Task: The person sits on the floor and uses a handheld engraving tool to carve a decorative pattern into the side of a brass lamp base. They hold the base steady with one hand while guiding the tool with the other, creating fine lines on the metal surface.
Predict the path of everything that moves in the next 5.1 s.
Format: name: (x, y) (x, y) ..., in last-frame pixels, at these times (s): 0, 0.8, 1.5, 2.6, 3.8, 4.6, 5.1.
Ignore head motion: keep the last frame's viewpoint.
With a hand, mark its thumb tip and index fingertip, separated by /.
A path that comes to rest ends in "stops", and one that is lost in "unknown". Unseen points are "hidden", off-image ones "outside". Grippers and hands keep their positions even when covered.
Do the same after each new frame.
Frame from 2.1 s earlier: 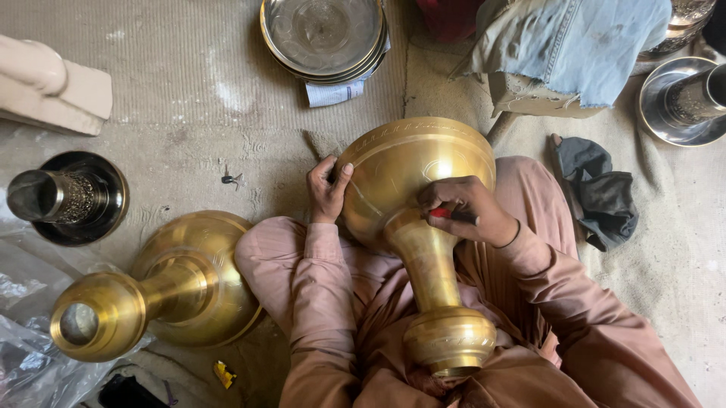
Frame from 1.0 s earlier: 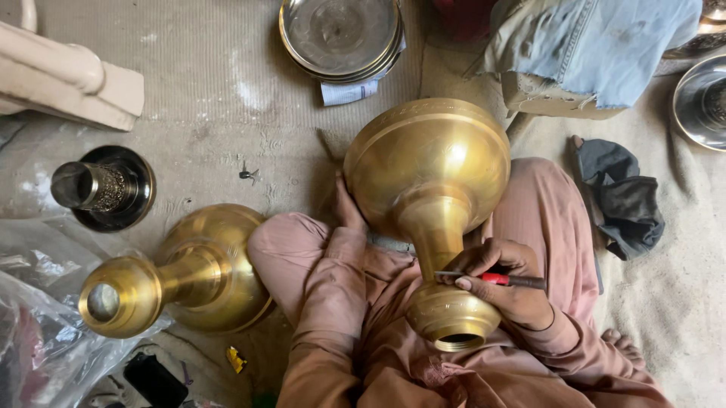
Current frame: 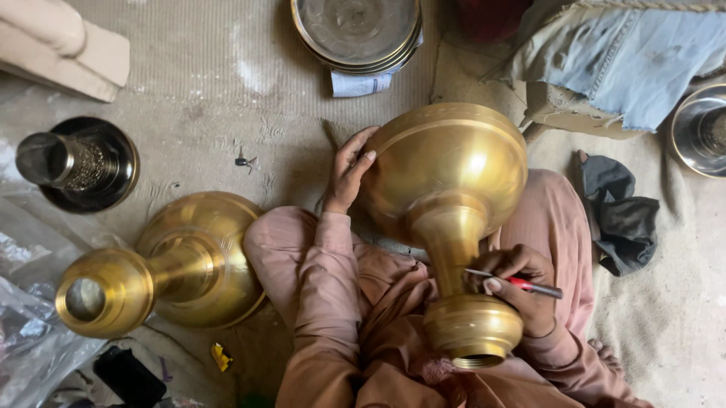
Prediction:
brass lamp base: (447, 211) (453, 231) (445, 225) (446, 216) stops
red and black engraving tool: (518, 283) (509, 291) (485, 285) (498, 190) (499, 190) (495, 196) (479, 209)
left hand: (372, 151)/(373, 128) (429, 148)/(420, 128) (405, 151)/(390, 150) (415, 150)/(397, 151) (416, 149)/(402, 148) stops
right hand: (490, 281)/(501, 279) (488, 289)/(496, 288) (458, 278)/(467, 277) (481, 172)/(486, 182) (478, 177)/(483, 185) (471, 186)/(477, 193) (461, 194)/(463, 199)

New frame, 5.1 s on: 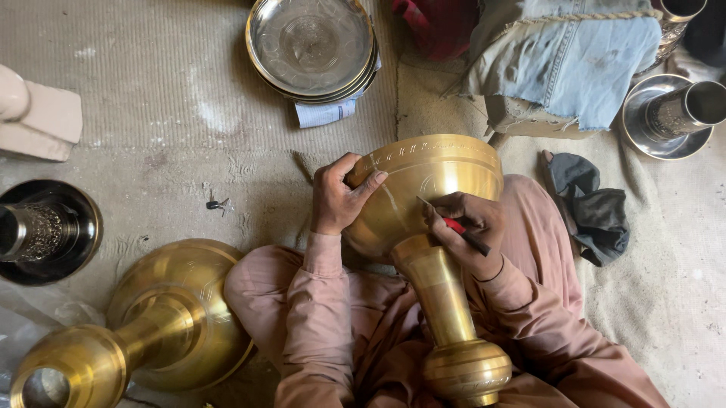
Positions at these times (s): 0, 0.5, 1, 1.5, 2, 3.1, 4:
red and black engraving tool: (455, 227) (453, 228) (483, 212) (485, 192) (471, 181) (474, 176) (486, 192)
right hand: (435, 214)/(438, 218) (435, 226)/(437, 221) (458, 205)/(459, 204) (466, 196)/(462, 180) (454, 193)/(450, 176) (457, 190)/(455, 177) (462, 199)/(469, 190)

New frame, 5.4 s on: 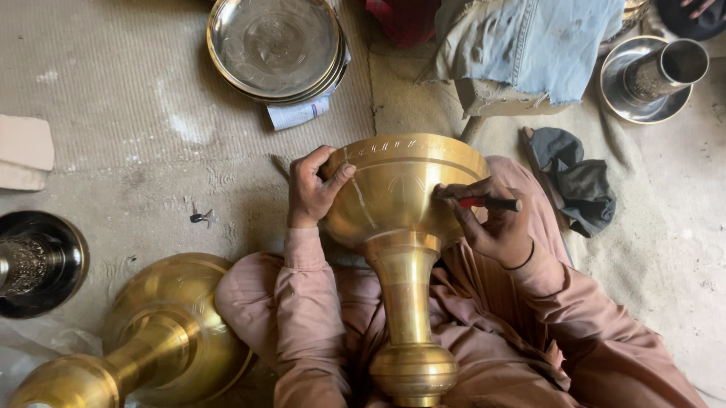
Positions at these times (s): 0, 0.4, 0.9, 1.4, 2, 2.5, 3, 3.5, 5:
red and black engraving tool: (473, 202) (477, 212) (379, 317) (436, 299) (455, 202) (453, 200) (448, 200) (449, 203) (434, 212)
left hand: (353, 167)/(342, 167) (353, 166)/(344, 164) (340, 162)/(333, 146) (339, 179)/(325, 180) (367, 166)/(353, 156) stops
right hand: (454, 205)/(458, 195) (458, 212)/(463, 205) (379, 329)/(368, 323) (422, 310)/(418, 307) (438, 187)/(447, 193) (437, 182)/(444, 190) (428, 189)/(439, 198) (425, 194)/(435, 203) (420, 214)/(421, 210)

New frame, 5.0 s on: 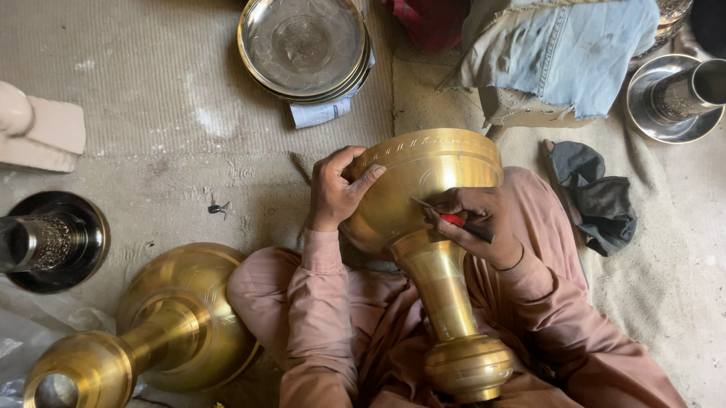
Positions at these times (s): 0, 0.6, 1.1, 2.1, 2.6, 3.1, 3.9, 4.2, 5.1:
red and black engraving tool: (451, 219) (497, 200) (469, 185) (465, 167) (474, 177) (480, 186) (482, 194) (485, 194) (492, 207)
left hand: (383, 166)/(371, 154) (367, 157)/(360, 148) (374, 164)/(364, 152) stops
right hand: (438, 220)/(438, 216) (475, 192)/(483, 185) (451, 192)/(445, 178) (449, 183)/(443, 173) (455, 191)/(449, 176) (457, 192)/(457, 181) (464, 201)/(460, 198) (466, 201)/(467, 193) (476, 207)/(474, 199)

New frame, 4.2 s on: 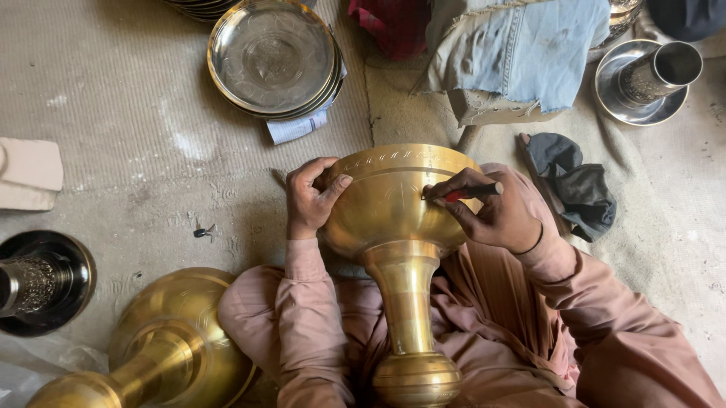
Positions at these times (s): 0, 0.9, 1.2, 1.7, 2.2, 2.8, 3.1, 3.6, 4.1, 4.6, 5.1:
red and black engraving tool: (458, 195) (468, 207) (470, 212) (475, 223) (391, 327) (456, 252) (436, 214) (435, 213) (431, 214) (433, 217) (420, 229)
left hand: (350, 177)/(342, 163) (349, 177)/(340, 164) (350, 176)/(341, 164) (350, 174)/(341, 165) (319, 195)/(319, 175) (357, 177)/(339, 180) (356, 178)/(337, 182) stops
right hand: (441, 204)/(440, 196) (452, 208)/(449, 201) (451, 215)/(451, 206) (454, 219)/(455, 216) (389, 341)/(381, 335) (432, 253)/(436, 249) (418, 202)/(426, 204) (419, 196)/(423, 203) (412, 203)/(417, 210) (410, 210)/(414, 212) (403, 223)/(405, 223)

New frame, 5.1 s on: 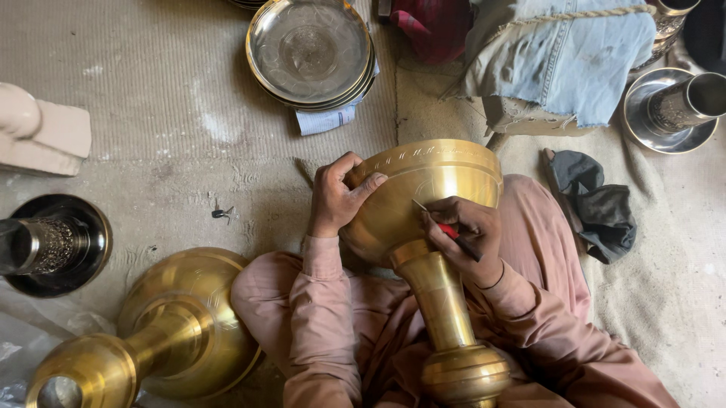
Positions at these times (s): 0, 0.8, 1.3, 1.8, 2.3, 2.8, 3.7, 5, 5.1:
red and black engraving tool: (448, 230) (449, 232) (488, 211) (473, 186) (472, 179) (485, 187) (493, 207) (484, 278) (421, 322)
right hand: (431, 223)/(434, 223) (433, 237)/(445, 231) (465, 212)/(467, 201) (455, 196)/(451, 183) (461, 193)/(449, 185) (465, 201)/(462, 186) (471, 212)/(470, 203) (457, 271)/(452, 271) (410, 324)/(403, 327)

